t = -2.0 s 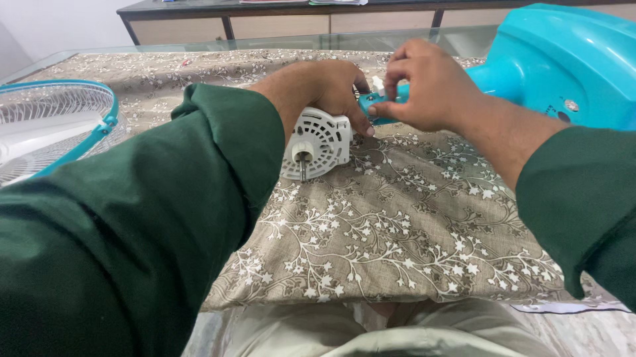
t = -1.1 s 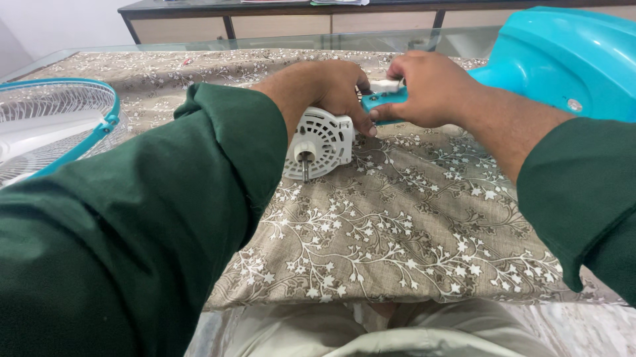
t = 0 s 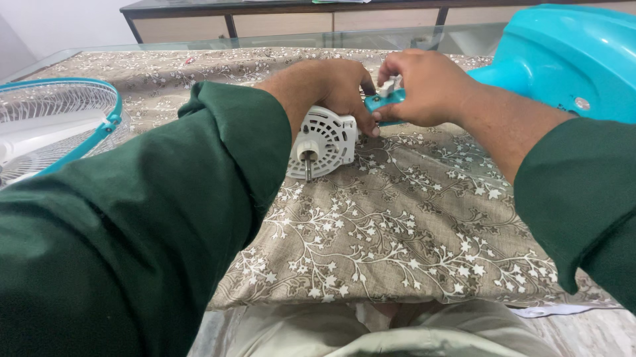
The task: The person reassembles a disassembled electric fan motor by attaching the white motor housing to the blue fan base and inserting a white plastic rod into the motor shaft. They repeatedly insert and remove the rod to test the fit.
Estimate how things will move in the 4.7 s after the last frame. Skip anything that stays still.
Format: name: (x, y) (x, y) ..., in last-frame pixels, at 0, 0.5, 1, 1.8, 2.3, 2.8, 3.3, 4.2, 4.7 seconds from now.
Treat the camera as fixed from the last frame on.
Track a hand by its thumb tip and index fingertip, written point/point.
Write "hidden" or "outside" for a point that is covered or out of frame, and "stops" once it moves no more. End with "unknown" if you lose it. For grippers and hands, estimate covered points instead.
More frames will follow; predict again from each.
fan body with white motor housing and blue base: (485, 78) (482, 80) (482, 80) (462, 91) (457, 90) (463, 90) (461, 87) (454, 102) (454, 102)
left hand: (369, 140)/(366, 94) (368, 140)/(365, 95) (369, 142)/(367, 96) (372, 100)/(389, 75) (345, 95)/(356, 95) (343, 97)/(391, 90) (341, 95)/(359, 103) (273, 165)/(250, 147) (404, 135)/(493, 66)
right hand: (377, 121)/(384, 81) (376, 123)/(382, 80) (380, 122)/(386, 86) (405, 169)/(420, 156) (406, 160)/(424, 159) (405, 164)/(422, 163) (406, 160)/(423, 161) (384, 160)/(412, 114) (433, 158)/(487, 119)

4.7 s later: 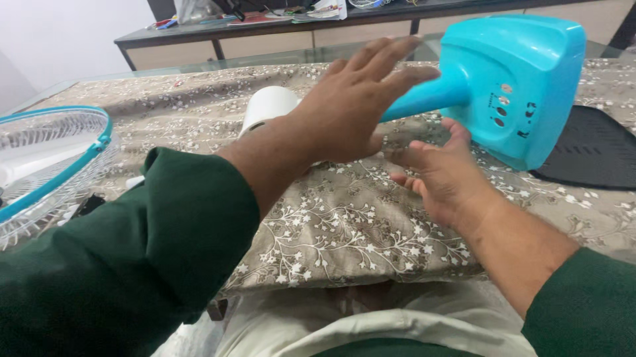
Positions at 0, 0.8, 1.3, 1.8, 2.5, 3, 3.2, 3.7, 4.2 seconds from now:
small white plastic rod: (167, 194) (167, 194) (167, 194) (167, 194) (167, 194) (167, 195) (160, 169) (195, 199) (205, 199)
left hand: (367, 134)/(430, 72) (257, 174)/(255, 153) (123, 222)/(102, 197) (108, 233)/(115, 225) (141, 219)/(128, 205) (172, 200)/(173, 193) (172, 171)/(170, 167) (202, 206)/(205, 196) (222, 148)/(218, 146)
right hand: (394, 154)/(445, 118) (292, 194)/(311, 185) (202, 227)/(224, 175) (210, 256)/(223, 208) (224, 262)/(236, 239) (226, 249)/(240, 234) (226, 250)/(239, 235) (294, 185)/(295, 185) (361, 124)/(357, 149)

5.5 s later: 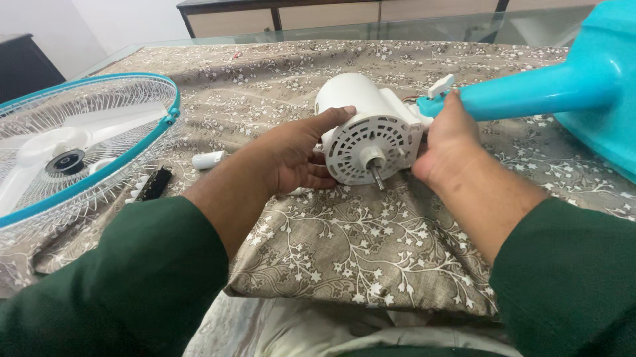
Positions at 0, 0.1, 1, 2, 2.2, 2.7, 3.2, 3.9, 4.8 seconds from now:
fan body with white motor housing and blue base: (507, 95) (505, 95) (410, 70) (408, 77) (401, 76) (402, 85) (402, 88) (398, 86) (410, 84)
small white plastic rod: (297, 191) (297, 191) (297, 191) (297, 191) (290, 192) (277, 192) (324, 159) (362, 160) (398, 178)
left hand: (351, 111)/(331, 140) (348, 110)/(333, 140) (414, 127)/(376, 169) (411, 164)/(402, 183) (306, 153)/(284, 156) (281, 193)/(275, 185) (325, 155)/(339, 154) (361, 156)/(375, 155) (388, 176)/(392, 178)
right hand: (454, 90)/(425, 98) (445, 89)/(425, 98) (407, 80)/(393, 95) (439, 66)/(430, 82) (455, 66)/(458, 75) (436, 115)/(459, 96) (431, 133)/(482, 114) (474, 83)/(473, 96) (523, 85)/(507, 99)

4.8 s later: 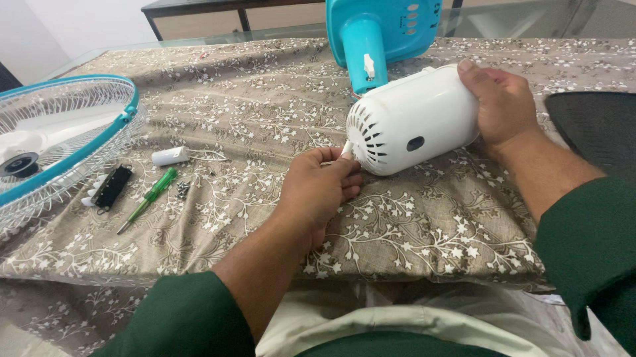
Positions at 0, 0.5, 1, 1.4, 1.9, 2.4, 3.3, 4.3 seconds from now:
fan body with white motor housing and blue base: (368, 71) (366, 73) (371, 59) (363, 64) (375, 39) (364, 49) (374, 58) (371, 64)
small white plastic rod: (347, 149) (349, 137) (285, 110) (281, 129) (286, 138) (281, 128) (273, 125) hidden
left hand: (350, 157)/(354, 160) (352, 142)/(362, 147) (291, 117)/(293, 116) (287, 131)/(293, 138) (271, 125)/(298, 130) (293, 99)/(321, 101) (278, 97)/(311, 101) (251, 99)/(277, 121)
right hand: (467, 69)/(456, 83) (441, 117)/(456, 100) (376, 114)/(430, 98) (365, 135)/(420, 106) (389, 56)/(414, 75) (364, 81)/(404, 93) (358, 116)/(378, 135) (372, 91)/(356, 118)

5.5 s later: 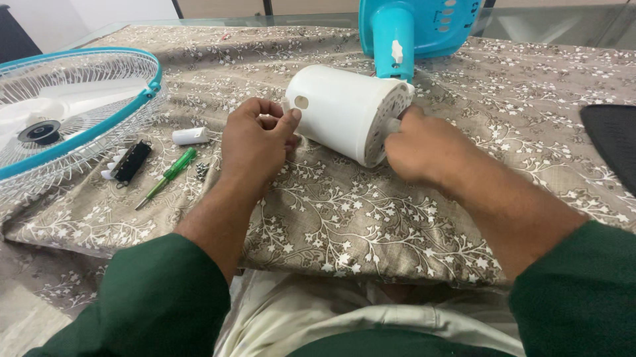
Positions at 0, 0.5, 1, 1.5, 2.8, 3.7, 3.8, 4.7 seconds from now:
small white plastic rod: (286, 107) (289, 106) (295, 101) (301, 99) (282, 102) (269, 111) (277, 109) (302, 98)
left hand: (296, 111)/(285, 118) (295, 115)/(284, 112) (299, 110)/(292, 109) (295, 105)/(289, 96) (279, 106)/(274, 98) (266, 121)/(257, 123) (276, 116)/(268, 117) (298, 88)/(293, 95)
right hand: (390, 127)/(409, 114) (389, 126)/(393, 131) (405, 107)/(396, 138) (404, 108)/(392, 147) (405, 136)/(413, 163) (403, 135)/(406, 160) (400, 136)/(405, 159) (405, 145)/(409, 153)

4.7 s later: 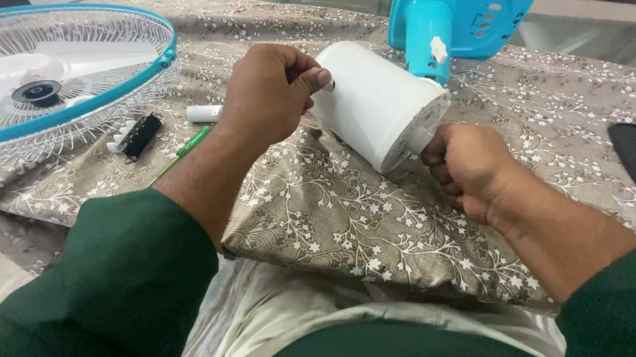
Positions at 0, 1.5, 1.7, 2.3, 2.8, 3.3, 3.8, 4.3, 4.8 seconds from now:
fan body with white motor housing and blue base: (428, 55) (481, 36) (483, 35) (492, 24) (509, 24) (474, 38) (476, 37) (485, 33) (492, 26)
left hand: (325, 73)/(317, 80) (423, 66)/(390, 74) (411, 62)/(387, 69) (409, 37)/(400, 61) (408, 47)/(404, 60) (355, 61)/(374, 70) (365, 63)/(383, 80) (377, 69)/(383, 79) (366, 60)/(391, 78)
right hand: (430, 146)/(435, 154) (400, 166)/(425, 159) (400, 162)/(424, 154) (394, 150)/(416, 138) (394, 165)/(422, 145) (398, 163)/(411, 155) (507, 19)/(421, 74) (465, 19)/(408, 37) (456, 8)/(406, 16)

